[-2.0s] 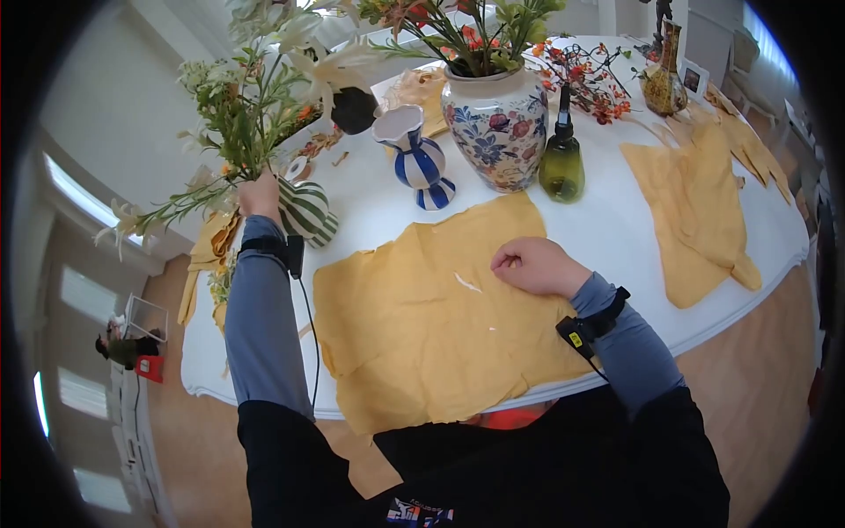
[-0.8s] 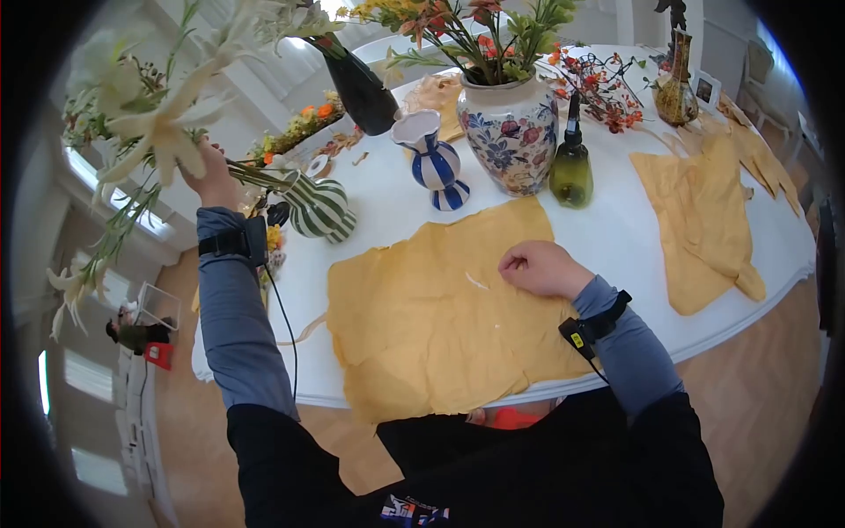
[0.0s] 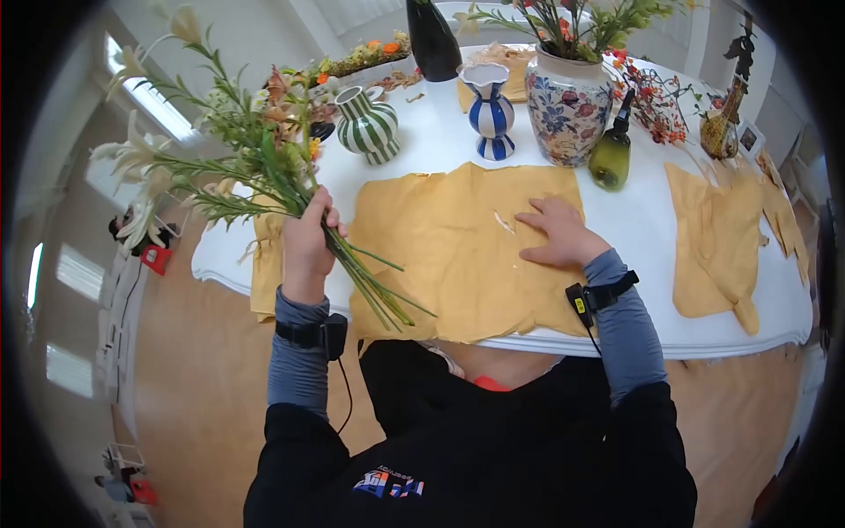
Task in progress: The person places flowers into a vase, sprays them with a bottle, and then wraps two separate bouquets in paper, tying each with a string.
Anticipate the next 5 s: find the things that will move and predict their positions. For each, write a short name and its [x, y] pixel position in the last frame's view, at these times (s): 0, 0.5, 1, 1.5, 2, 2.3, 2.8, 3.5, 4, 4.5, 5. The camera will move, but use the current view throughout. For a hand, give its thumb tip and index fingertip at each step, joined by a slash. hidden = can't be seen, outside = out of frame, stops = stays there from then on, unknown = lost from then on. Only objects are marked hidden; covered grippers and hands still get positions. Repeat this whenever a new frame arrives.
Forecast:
bouquet of white and pink flowers: [264, 165] [293, 194] [327, 212] [323, 211] [326, 213] [325, 217] [327, 229] [342, 222] [352, 221] [348, 221] [344, 213]
torn yellow wrapping paper: [465, 253] [465, 253] [465, 253] [465, 253] [465, 253] [465, 253] [452, 257] stops
left hand: [322, 188]/[325, 195] [354, 218]/[358, 227] [376, 231]/[377, 240] [379, 243]/[380, 253] [384, 249]/[382, 259] [383, 247]/[370, 268] [336, 311]/[329, 314] [352, 314]/[370, 303] [370, 319]/[374, 309] [374, 333]/[365, 302] [424, 304]/[407, 272]
right hand: [526, 254]/[522, 216] [498, 263]/[479, 228] [502, 258]/[486, 223] [501, 258]/[484, 223] [493, 249]/[479, 220] [388, 292]/[399, 261] [390, 292]/[401, 264] [399, 300]/[396, 261] [402, 302]/[396, 257] [405, 307]/[396, 261] [409, 285]/[409, 279]

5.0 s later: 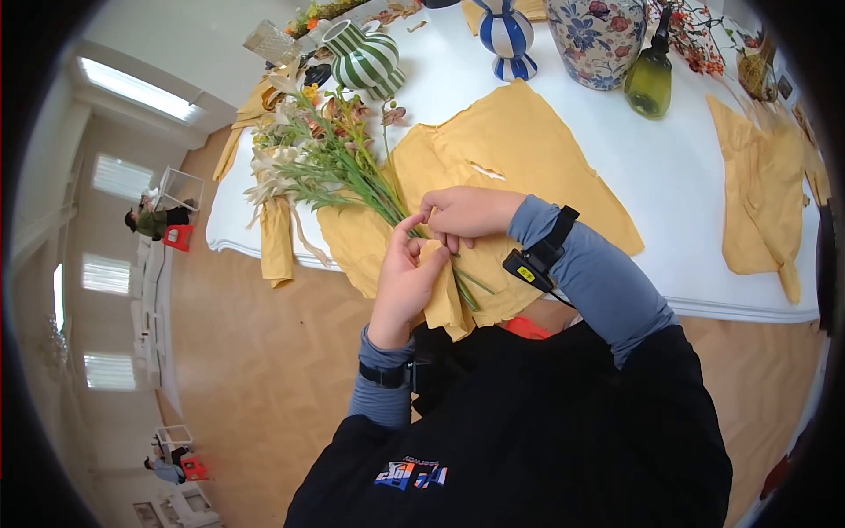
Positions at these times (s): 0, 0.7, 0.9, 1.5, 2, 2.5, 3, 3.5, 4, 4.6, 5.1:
bouquet of white and pink flowers: [343, 158] [342, 168] [341, 168] [341, 167] [336, 160] [329, 157] [322, 160] [314, 168] [316, 165] [314, 163] [325, 149]
torn yellow wrapping paper: [475, 191] [477, 183] [477, 180] [479, 179] [476, 177] [503, 170] [492, 187] [483, 181] [477, 168] [469, 173] [478, 178]
left hand: [447, 253]/[425, 217] [339, 259]/[309, 265] [350, 266]/[345, 265] [352, 264]/[341, 265] [350, 244]/[344, 204] [437, 200]/[420, 166] [445, 211]/[450, 200] [415, 200]/[417, 186] [381, 197]/[371, 189] [374, 195]/[365, 199] [378, 186]/[399, 172]
right hand: [427, 232]/[428, 225] [457, 249]/[433, 236] [462, 250]/[435, 237] [471, 248]/[438, 242] [472, 248]/[440, 242] [479, 240]/[454, 232] [534, 256]/[516, 223] [438, 262]/[435, 226] [449, 229]/[457, 224] [451, 229]/[448, 211] [444, 230]/[436, 222]

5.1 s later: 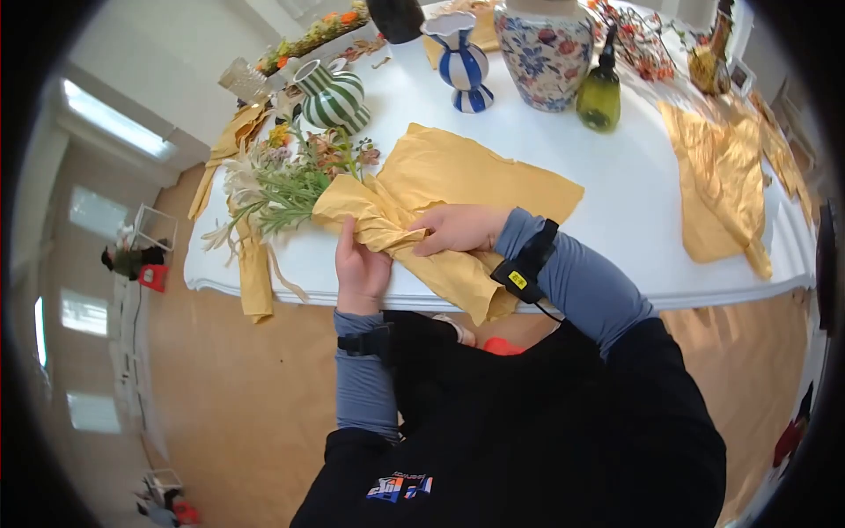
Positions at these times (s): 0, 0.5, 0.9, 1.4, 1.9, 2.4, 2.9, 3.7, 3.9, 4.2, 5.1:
bouquet of white and pink flowers: [301, 185] [309, 175] [303, 185] [297, 191] [279, 207] [295, 202] [296, 197] [278, 213] [280, 210] [288, 199] [265, 155]
torn yellow wrapping paper: [442, 205] [438, 217] [429, 205] [425, 212] [406, 224] [424, 216] [433, 212] [405, 241] [410, 238] [423, 237] [400, 213]
left hand: [350, 218]/[369, 204] [363, 222]/[371, 209] [374, 205]/[367, 196] [345, 217]/[359, 200] [325, 229]/[355, 196] [364, 203]/[369, 194] [366, 205]/[365, 196] [344, 218]/[368, 197] [369, 211]/[372, 200] [374, 206]/[372, 195] [308, 184]/[332, 152]
right hand: [414, 255]/[406, 249] [411, 268]/[406, 262] [431, 276]/[429, 233] [424, 260]/[423, 244] [411, 253]/[423, 257] [419, 240]/[424, 200] [437, 256]/[422, 225] [424, 274]/[409, 261] [425, 256]/[418, 226] [423, 209]/[437, 181] [421, 242]/[407, 177]

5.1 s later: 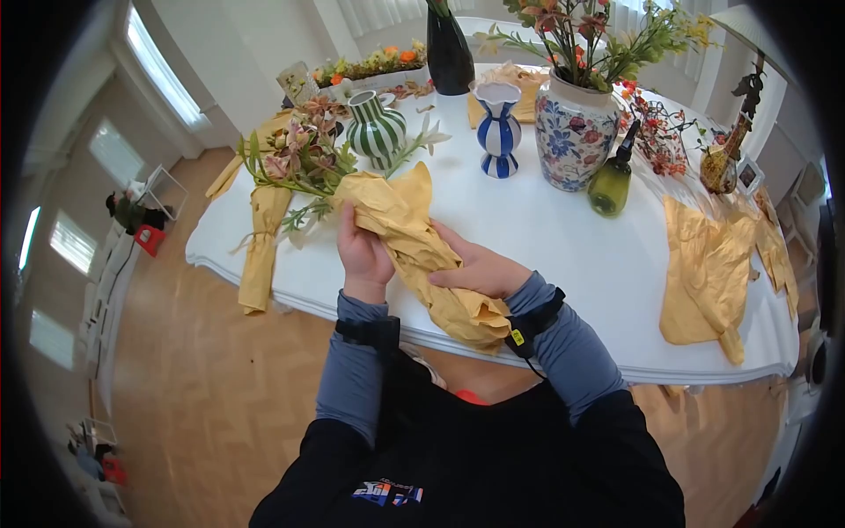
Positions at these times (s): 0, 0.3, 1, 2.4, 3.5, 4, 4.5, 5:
bouquet of white and pink flowers: [314, 165] [310, 190] [338, 196] [315, 202] [316, 212] [324, 206] [327, 211] [345, 212]
torn yellow wrapping paper: [416, 251] [420, 272] [434, 289] [432, 297] [433, 293] [446, 292] [446, 283] [455, 296]
tan string: hidden hidden hidden hidden [444, 222] [561, 276] [459, 223] [466, 215]
left hand: [343, 202]/[371, 181] [370, 203]/[376, 194] [406, 245]/[412, 239] [398, 251]/[394, 234] [403, 250]/[402, 237] [413, 247]/[414, 237] [421, 248]/[421, 265] [355, 252]/[358, 248]
right hand: [430, 280]/[429, 221] [430, 284]/[421, 235] [451, 308]/[426, 274] [695, 246]/[699, 251] [453, 232]/[452, 237] [419, 257]/[416, 256] [469, 204]/[463, 205] [513, 172]/[494, 173]

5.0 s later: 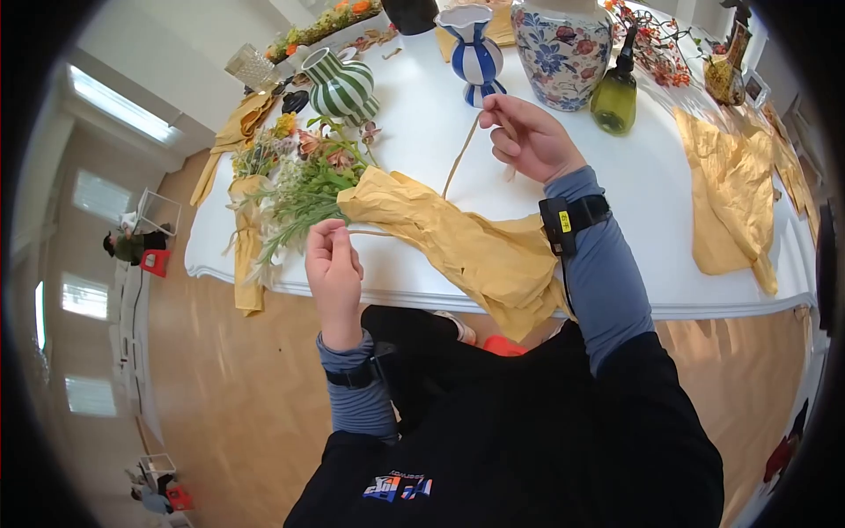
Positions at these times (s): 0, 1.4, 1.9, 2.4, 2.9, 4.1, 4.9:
tan string: [459, 158] [447, 187] [424, 187] [426, 191] [428, 196] [424, 186] [425, 216]
left hand: [344, 228]/[346, 223] [417, 198]/[413, 186] [421, 211]/[415, 197] [426, 215]/[426, 211] [417, 212]/[421, 207] [385, 215]/[383, 210] [371, 232]/[375, 232]
right hand: [504, 100]/[483, 104] [432, 191]/[427, 208] [426, 192]/[445, 218] [428, 194]/[426, 205] [435, 212]/[430, 206] [441, 160]/[440, 181] [482, 139]/[485, 143]

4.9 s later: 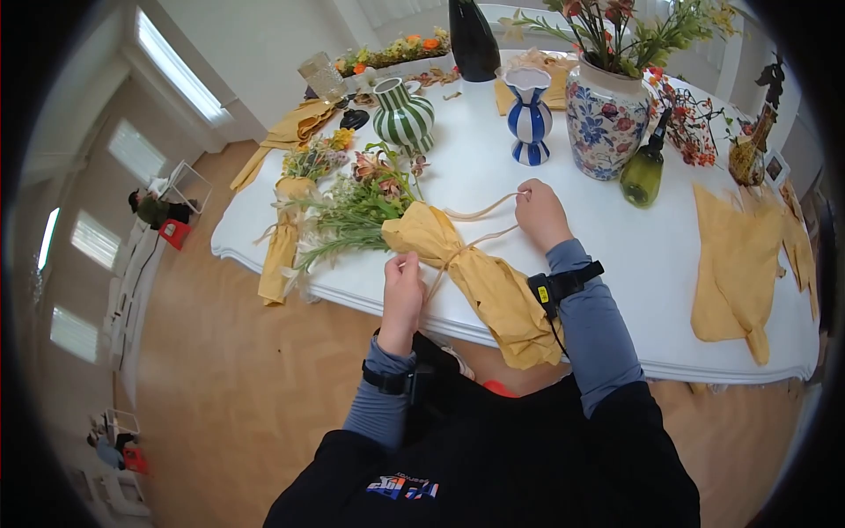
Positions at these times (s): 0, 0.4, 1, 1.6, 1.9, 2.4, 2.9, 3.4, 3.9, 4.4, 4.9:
bouquet of white and pink flowers: [363, 209] [363, 209] [339, 168] [255, 107] [290, 104] [334, 121] [346, 133] stops
torn yellow wrapping paper: [478, 277] [478, 277] [422, 299] [307, 240] [308, 228] [323, 222] [327, 234] [320, 245] stops
tan string: [469, 244] [461, 241] [435, 259] [355, 216] [353, 224] [372, 218] [376, 221] [396, 200] stops
folded yellow wrapping paper: [735, 271] [735, 271] [735, 271] [735, 271] [735, 271] [735, 271] [735, 271] [735, 271] [735, 271] [745, 261] [653, 269]
left hand: [409, 254]/[411, 255] [434, 246]/[444, 253] [406, 250]/[394, 228] [295, 198]/[289, 175] [302, 189]/[299, 171] [322, 206]/[317, 195] [342, 216]/[318, 205] [402, 204]/[392, 195] [478, 196]/[466, 188] [499, 195]/[502, 192] [509, 202]/[515, 206]
right hand: [521, 192]/[522, 196] [474, 240]/[476, 238] [458, 252]/[450, 248] [466, 247]/[461, 246] [467, 247]/[463, 247] [468, 248]/[464, 248] [468, 249]/[463, 248] [472, 248]/[467, 246] [554, 242]/[552, 241] [695, 267]/[707, 268] [610, 266]/[620, 275]

